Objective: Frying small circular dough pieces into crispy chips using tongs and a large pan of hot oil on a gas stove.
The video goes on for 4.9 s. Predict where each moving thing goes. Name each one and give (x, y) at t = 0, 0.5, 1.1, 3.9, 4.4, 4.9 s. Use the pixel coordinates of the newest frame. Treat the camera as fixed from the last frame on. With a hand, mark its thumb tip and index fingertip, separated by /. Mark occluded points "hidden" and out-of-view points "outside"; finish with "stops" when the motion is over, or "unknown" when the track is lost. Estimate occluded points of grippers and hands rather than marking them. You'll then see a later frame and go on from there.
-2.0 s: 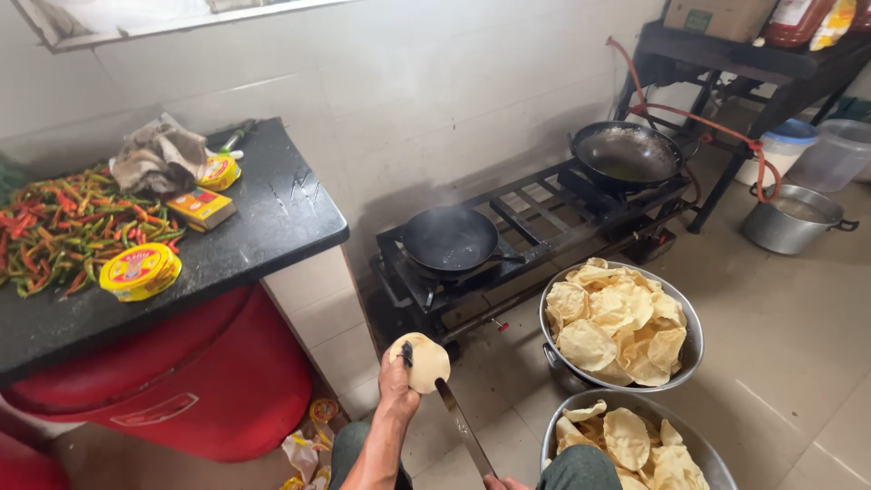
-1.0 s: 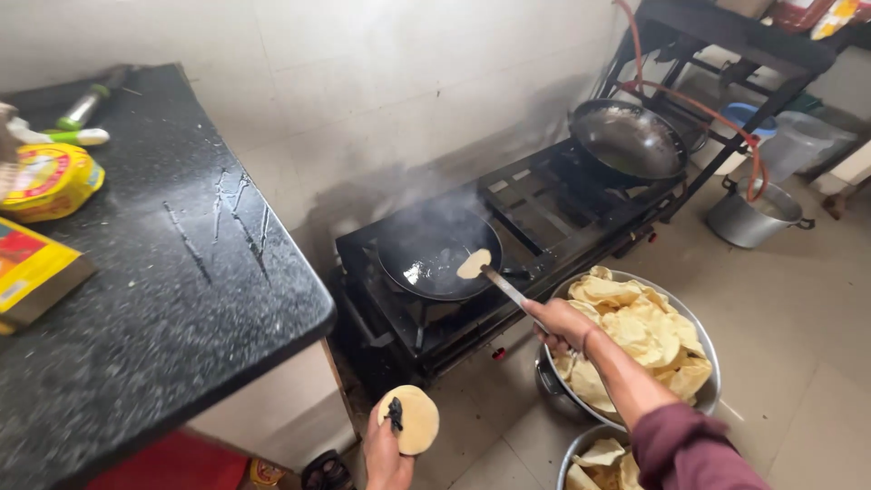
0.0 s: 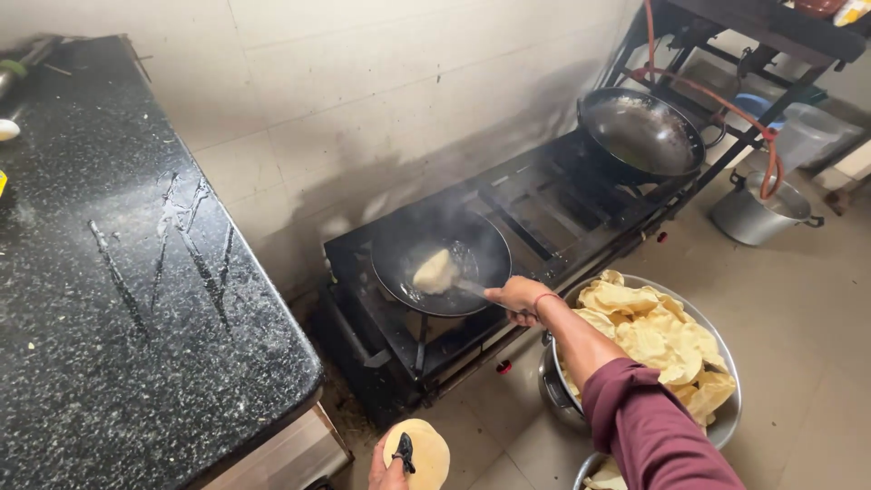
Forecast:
metal tongs: (479, 290) (493, 267) (518, 233) (490, 316) (683, 464) outside
round dough chip: (435, 271) (442, 254) (452, 205) (441, 258) (604, 378) outside
right hand: (485, 293)/(514, 318) (500, 286)/(526, 291) (530, 263)/(563, 265) (498, 345)/(510, 358) outside outside

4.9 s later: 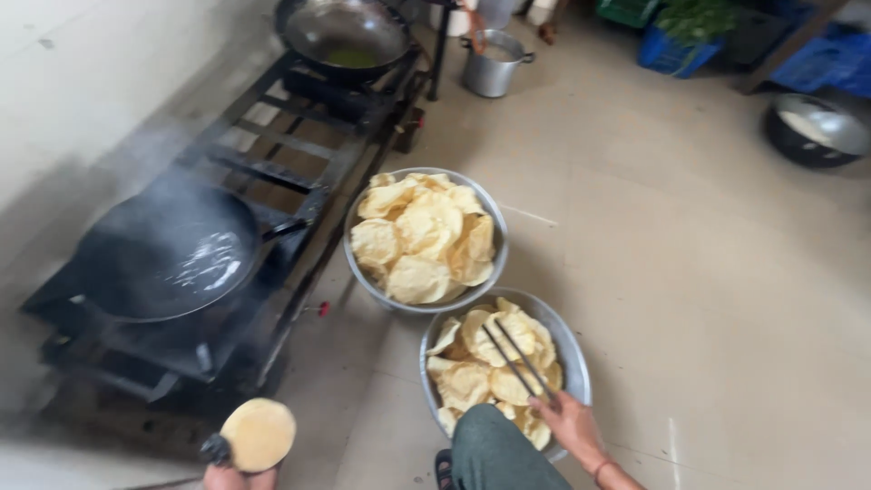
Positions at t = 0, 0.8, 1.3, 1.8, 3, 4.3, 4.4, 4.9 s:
metal tongs: (520, 365) (344, 452) (344, 455) (326, 369) (202, 275) (186, 227) (183, 220) (208, 258)
stack of raw dough discs: hidden (222, 457) (220, 456) (214, 458) (241, 445) (228, 451) (228, 453) (236, 451)
round dough chip: hidden (226, 461) (226, 460) (212, 345) (114, 285) (84, 246) (68, 232) (107, 262)
right hand: (530, 402)/(549, 409) (377, 479)/(396, 470) (385, 481)/(395, 474) (358, 385)/(383, 396) (207, 272)/(249, 281) (211, 250)/(255, 243) (209, 247)/(257, 243) (229, 282)/(271, 283)

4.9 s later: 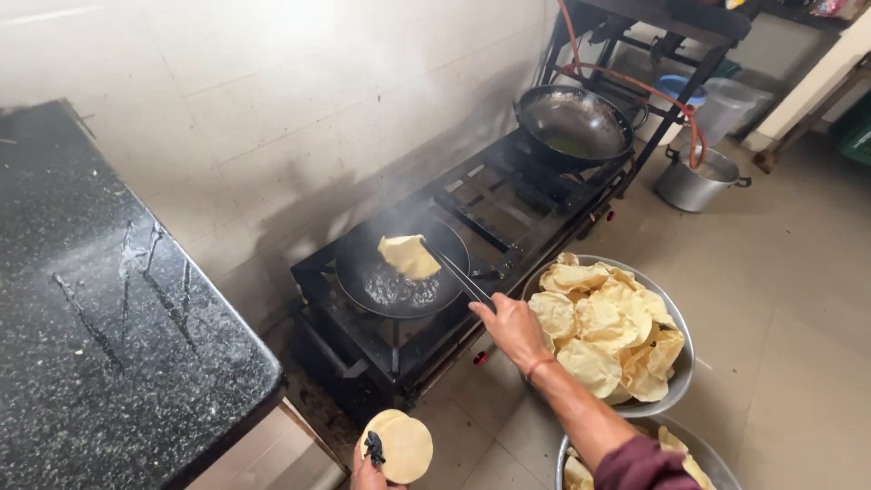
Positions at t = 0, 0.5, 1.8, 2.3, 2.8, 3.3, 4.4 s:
metal tongs: (461, 278) (452, 286) outside (525, 478) outside (502, 406) (437, 285)
stack of raw dough discs: (396, 446) (391, 433) (400, 434) (392, 438) (384, 440) (380, 438) (387, 441)
round dough chip: (408, 256) (405, 259) (641, 487) stops
round dough chip: hidden hidden (399, 438) (400, 441) (398, 443) (417, 342) (402, 272)
left hand: (369, 434)/(369, 421) (367, 431)/(371, 416) (380, 421)/(390, 409) (379, 428)/(365, 416) (374, 433)/(355, 418) (364, 438)/(351, 425) (375, 442)/(358, 423)
right hand: (471, 303)/(496, 316) (465, 315)/(485, 327) outside outside outside (528, 424)/(541, 448) (443, 283)/(470, 305)

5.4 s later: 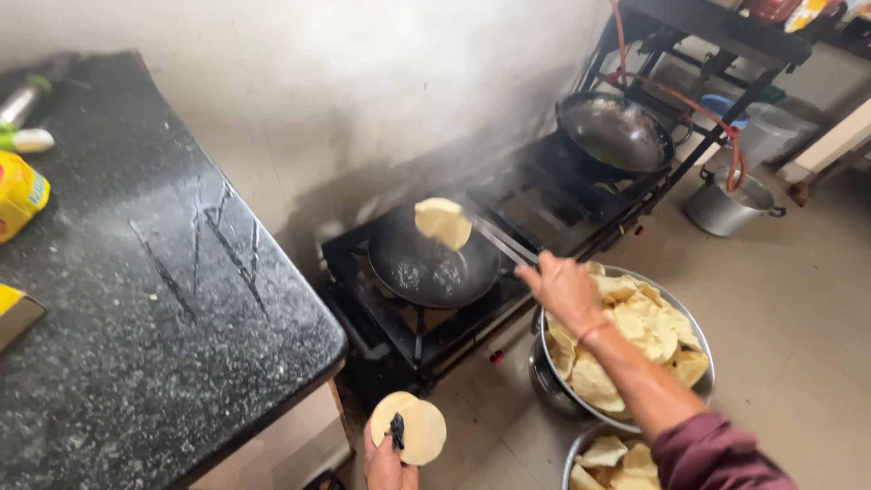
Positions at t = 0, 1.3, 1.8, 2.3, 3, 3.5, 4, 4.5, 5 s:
metal tongs: (506, 245) (502, 311) (494, 314) (515, 319) outside outside outside (546, 364) (494, 291)
stack of raw dough discs: (408, 427) hidden hidden (406, 430) (416, 427) (446, 431) (415, 428) stops
round dough chip: (442, 222) (440, 262) (435, 280) (459, 269) outside outside outside hidden hidden
round dough chip: hidden hidden hidden hidden (425, 433) (458, 438) (436, 438) (500, 303) (450, 266)
right hand: (514, 272)/(544, 280) (508, 333)/(529, 355) (505, 343)/(524, 360) (521, 349)/(533, 371) outside outside outside (574, 397)/(583, 429) (498, 286)/(506, 310)

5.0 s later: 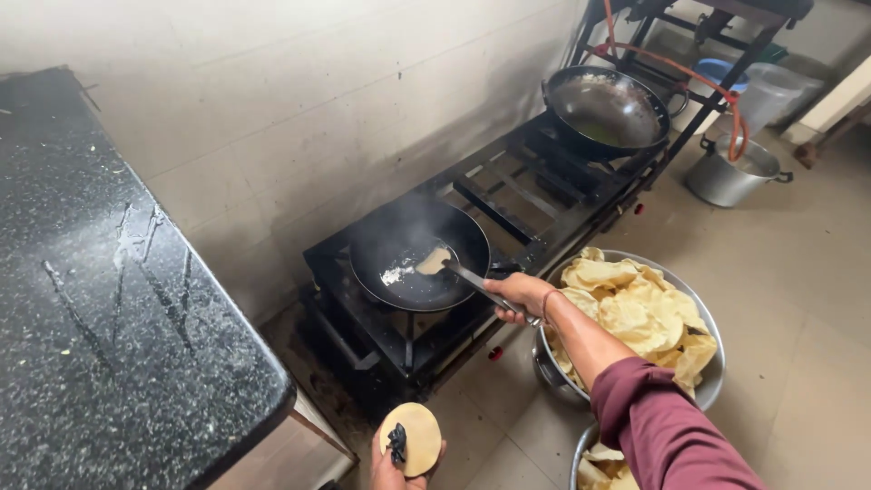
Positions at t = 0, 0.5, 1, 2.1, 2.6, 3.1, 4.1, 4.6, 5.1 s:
metal tongs: (482, 284) (465, 282) (461, 286) (486, 256) (495, 253) (497, 259) (478, 293) (573, 358) outside
round dough chip: (434, 261) (417, 268) (423, 268) (420, 212) (435, 207) (433, 212) (430, 257) (521, 296) outside
right hand: (486, 280)/(496, 304) (466, 283)/(489, 307) (464, 285)/(486, 306) (490, 284)/(517, 296) (504, 295)/(528, 311) (502, 294)/(525, 309) (488, 324)/(505, 336) (586, 388)/(582, 415) outside

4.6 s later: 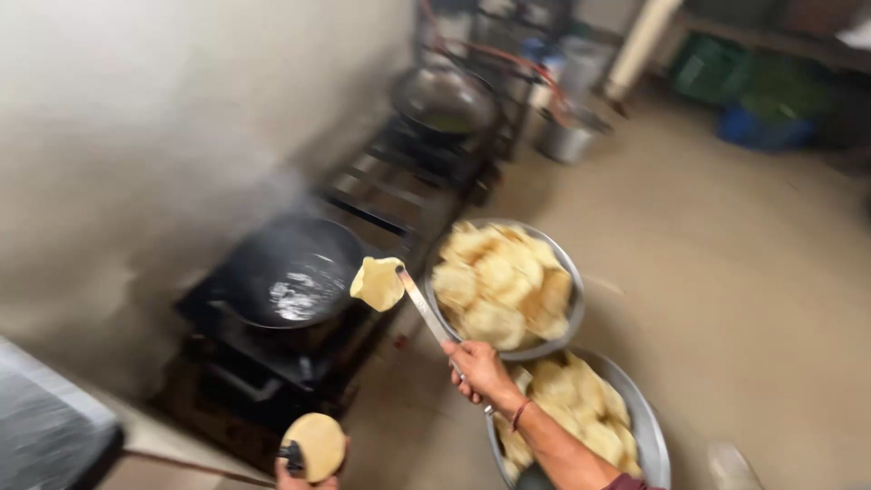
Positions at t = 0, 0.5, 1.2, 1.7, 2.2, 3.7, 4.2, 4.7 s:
metal tongs: (431, 321) (633, 462) (445, 448) (413, 473) (417, 482) hidden (426, 471) (427, 469)
stack of raw dough discs: (313, 446) (323, 442) (328, 443) (323, 451) (322, 451) hidden (331, 440) (336, 442)
round dough chip: (378, 282) (584, 437) stops
left hand: (281, 446)/(311, 428) (297, 438)/(315, 422) (301, 442)/(311, 429) (288, 451)/(301, 434) (291, 449)/(297, 434) unknown
right hand: (446, 343)/(453, 367) (638, 454)/(634, 486) (482, 470)/(492, 487) outside outside unknown

